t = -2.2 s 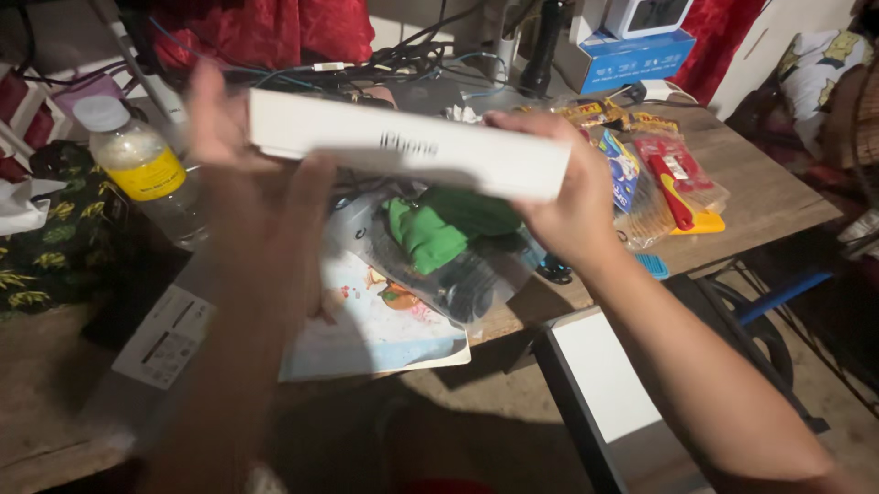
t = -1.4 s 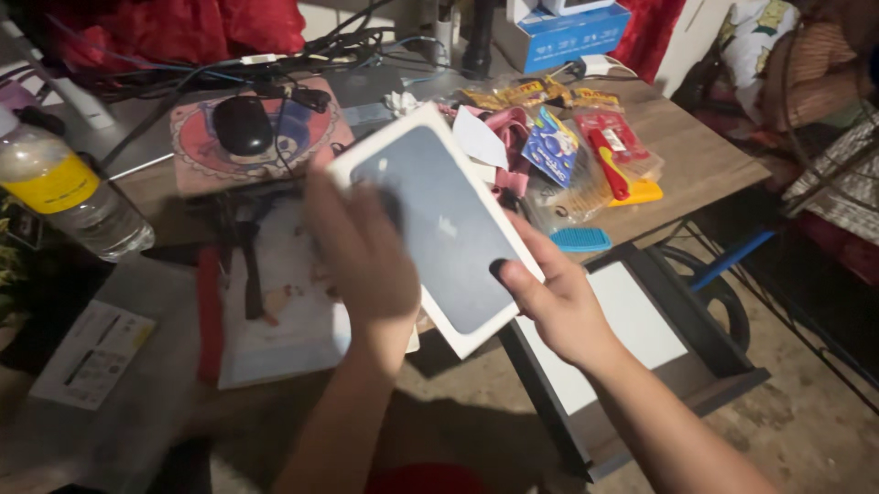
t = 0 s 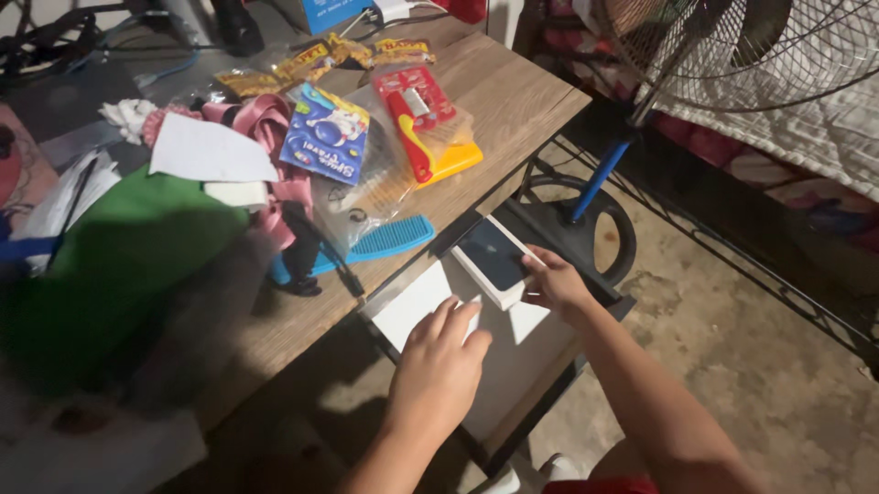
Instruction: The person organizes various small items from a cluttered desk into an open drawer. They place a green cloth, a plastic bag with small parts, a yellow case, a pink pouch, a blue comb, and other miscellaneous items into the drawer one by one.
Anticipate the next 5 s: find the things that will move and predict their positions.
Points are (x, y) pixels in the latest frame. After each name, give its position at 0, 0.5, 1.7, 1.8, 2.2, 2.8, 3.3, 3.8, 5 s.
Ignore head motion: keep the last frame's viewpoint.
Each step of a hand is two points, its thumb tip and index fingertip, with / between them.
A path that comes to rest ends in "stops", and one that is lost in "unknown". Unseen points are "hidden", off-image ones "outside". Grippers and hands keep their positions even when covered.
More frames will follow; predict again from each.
white iPhone box: (496, 261) (496, 261) (487, 266) (488, 263) (487, 252) (486, 245) (498, 254) stops
green zippered pouch: (117, 268) (117, 268) (117, 268) (117, 268) (117, 268) (117, 268) (147, 217) (15, 164) outside
black headset in clear bag: (199, 329) (199, 329) (199, 329) (199, 329) (199, 329) (199, 329) (199, 329) (163, 310) (259, 97)
left hand: (474, 357)/(477, 341) (463, 365)/(458, 351) (468, 335)/(465, 315) (473, 325)/(470, 299) (468, 332)/(464, 307) (374, 278)/(380, 262) (179, 256)/(138, 202) outside outside
right hand: (526, 258)/(524, 250) (523, 257)/(524, 254) (501, 273)/(515, 247) (486, 296)/(493, 257) (479, 280)/(489, 252) (492, 247)/(489, 232) (376, 275)/(361, 259) (188, 301)/(208, 304) (362, 86)/(362, 62)

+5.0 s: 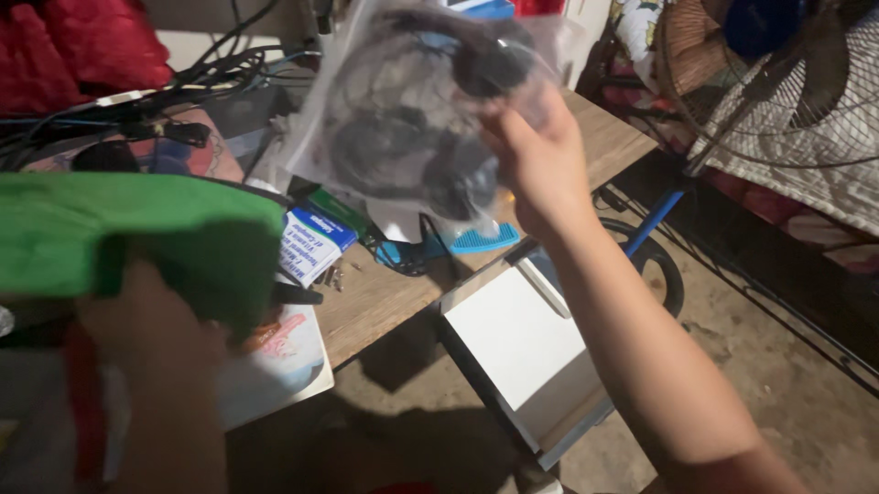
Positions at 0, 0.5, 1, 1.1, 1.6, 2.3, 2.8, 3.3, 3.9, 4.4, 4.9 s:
green zippered pouch: (144, 240) (325, 254) (408, 297) (411, 303) (438, 340) (456, 375) (463, 382) (440, 410) (493, 386) (522, 345) (559, 358)
black headset in clear bag: (423, 113) (611, 307) (559, 333) (547, 332) (515, 320) (506, 327) (514, 319) (504, 320) (520, 308) stops
left hand: (133, 237)/(102, 239) (303, 237)/(329, 220) (433, 287)/(418, 261) (437, 290)/(423, 264) (464, 325)/(458, 300) (481, 362)/(468, 333) (491, 375)/(479, 349) (475, 415)/(462, 376) (523, 368)/(513, 358) (514, 363)/(507, 349) (552, 356)/(545, 338)
right hand: (500, 111)/(501, 94) (692, 336)/(688, 326) (589, 349)/(593, 350) (570, 344)/(575, 343) (542, 347)/(543, 349) (532, 349)/(527, 355) (530, 342)/(548, 318) (527, 340)/(527, 311) (537, 335)/(530, 334) (588, 339)/(582, 323) (621, 332)/(608, 323)

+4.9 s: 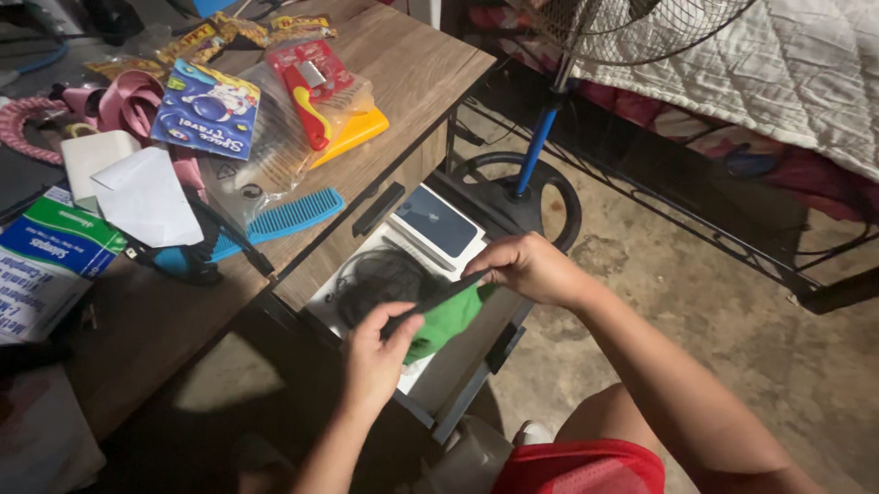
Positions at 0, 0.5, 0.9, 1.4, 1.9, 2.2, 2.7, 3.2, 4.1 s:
green zippered pouch: (442, 316) (445, 312) (462, 320) (486, 287) (462, 295) (460, 302) (436, 299) (423, 326) (413, 324)
left hand: (419, 323)/(411, 305) (415, 327)/(408, 312) (451, 333)/(438, 307) (471, 295)/(460, 282) (445, 273)/(428, 269) (439, 271)/(430, 269) (350, 288)/(351, 295) (370, 316)/(367, 321) (403, 337)/(371, 319)
right hand: (483, 279)/(468, 273) (511, 260)/(503, 251) (494, 287)/(486, 270) (467, 298)/(474, 270) (442, 285)/(457, 259) (445, 285)/(453, 257) (506, 268)/(505, 257) (490, 324)/(480, 304) (454, 312)/(451, 304)

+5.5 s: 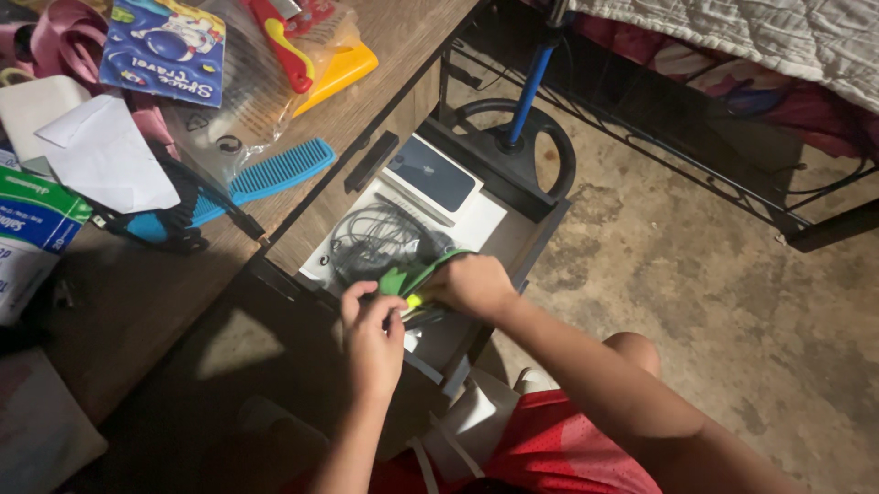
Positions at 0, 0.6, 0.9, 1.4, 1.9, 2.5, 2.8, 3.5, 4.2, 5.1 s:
green zippered pouch: (416, 281) (422, 280) (419, 281) (418, 282) (442, 274) (463, 292) (451, 301) (408, 342) (433, 314) (449, 308)
left hand: (397, 315)/(398, 304) (391, 304)/(390, 275) (389, 306)/(390, 278) (386, 302)/(387, 274) (400, 301)/(400, 285) (389, 314)/(392, 283) (390, 309)/(386, 280) (397, 316)/(386, 272) (388, 315)/(383, 289) (419, 325)/(417, 305)
right hand: (431, 295)/(429, 289) (420, 296)/(408, 280) (425, 286)/(416, 279) (432, 285)/(414, 275) (430, 299)/(439, 299) (397, 308)/(406, 302) (404, 321)/(407, 294) (410, 305)/(410, 295) (495, 288)/(485, 272) (466, 266)/(444, 268)

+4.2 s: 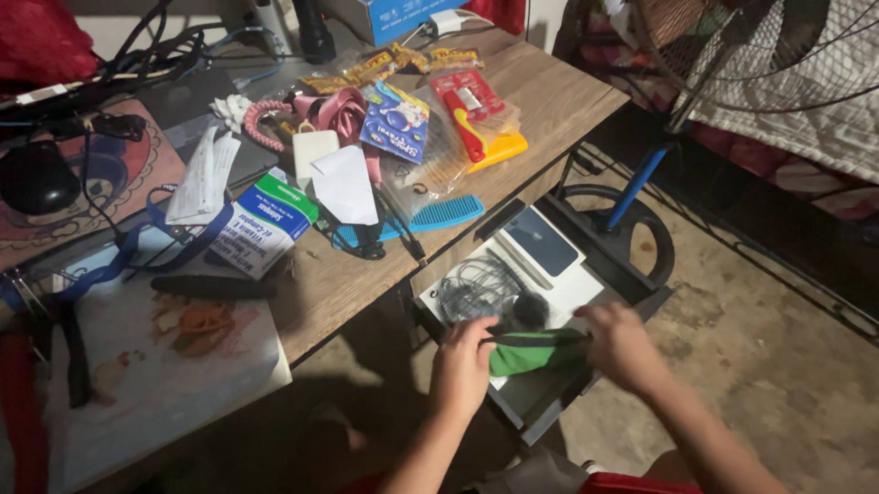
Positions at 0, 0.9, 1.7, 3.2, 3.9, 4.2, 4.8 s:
clear bag with white cable: (429, 170) (429, 170) (439, 163) (498, 74) (602, 188) (613, 227) (582, 283)
left hand: (493, 345)/(494, 321) (512, 366)/(513, 348) (426, 203)/(421, 180) outside (728, 103)/(659, 53) (590, 280)/(563, 222) (535, 282)/(514, 244)
right hand: (587, 349)/(579, 332) (558, 326)/(536, 324) (457, 160)/(459, 188) (512, 157)/(497, 156) (553, 223)/(504, 210) (645, 280)/(628, 241) (670, 320)/(695, 280)

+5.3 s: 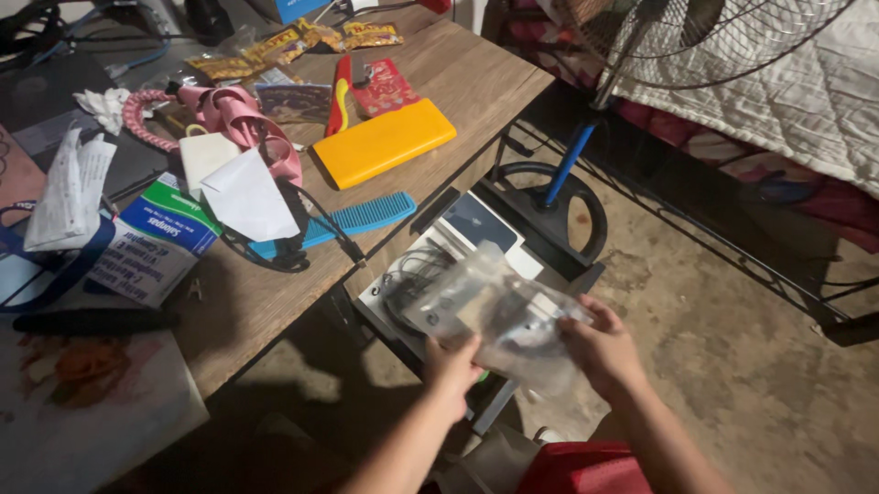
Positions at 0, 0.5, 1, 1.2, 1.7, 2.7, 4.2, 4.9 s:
clear bag with white cable: (501, 318) (431, 288) (417, 291) (414, 286) (411, 275) (383, 282) stops
flat yellow case: (385, 143) (385, 143) (385, 143) (385, 143) (372, 145) (388, 133) (468, 225) (438, 219)
left hand: (478, 339)/(453, 331) (446, 321)/(395, 296) (435, 334)/(431, 305) (435, 335)/(428, 308) (449, 309)/(435, 281) (400, 212)/(379, 179) (453, 291)/(445, 273) (426, 299)/(428, 286)
right hand: (571, 321)/(580, 300) (473, 283)/(488, 265) (453, 293)/(467, 271) (459, 297)/(467, 266) (398, 180)/(386, 131) (400, 184)/(416, 95) (461, 252)/(478, 222) (432, 208)/(425, 196)

